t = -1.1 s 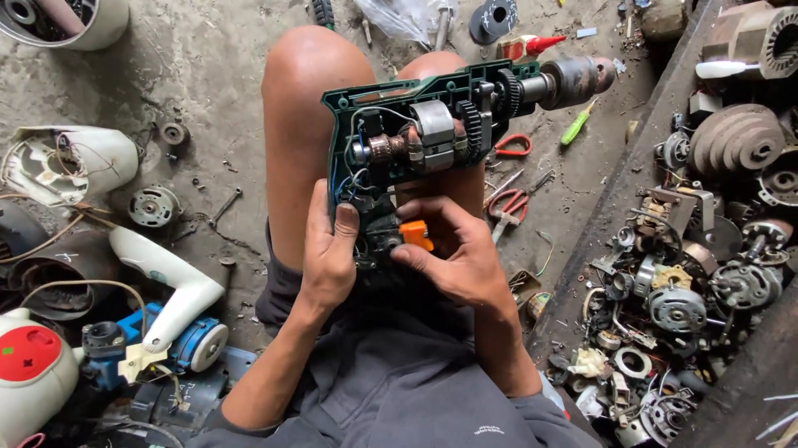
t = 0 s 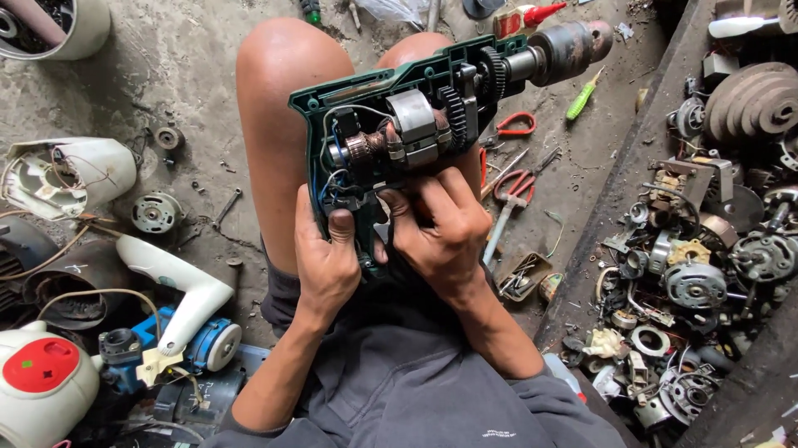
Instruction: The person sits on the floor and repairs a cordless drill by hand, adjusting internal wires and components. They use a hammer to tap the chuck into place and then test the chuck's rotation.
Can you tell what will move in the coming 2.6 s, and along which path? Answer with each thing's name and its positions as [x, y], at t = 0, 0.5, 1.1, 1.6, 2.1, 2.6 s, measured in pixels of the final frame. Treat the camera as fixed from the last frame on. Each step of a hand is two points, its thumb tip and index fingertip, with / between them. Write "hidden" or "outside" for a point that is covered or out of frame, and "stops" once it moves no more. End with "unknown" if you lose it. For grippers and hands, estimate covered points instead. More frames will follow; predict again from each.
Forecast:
left hand: [343, 207]/[354, 196] [346, 198]/[352, 201] [348, 196]/[355, 199] [335, 210]/[318, 185] [322, 191]/[318, 174] [304, 187]/[316, 158]
right hand: [381, 182]/[400, 194] [379, 181]/[399, 195] [378, 179]/[400, 199] [359, 203]/[386, 212] [357, 192]/[388, 207] [380, 188]/[400, 187]

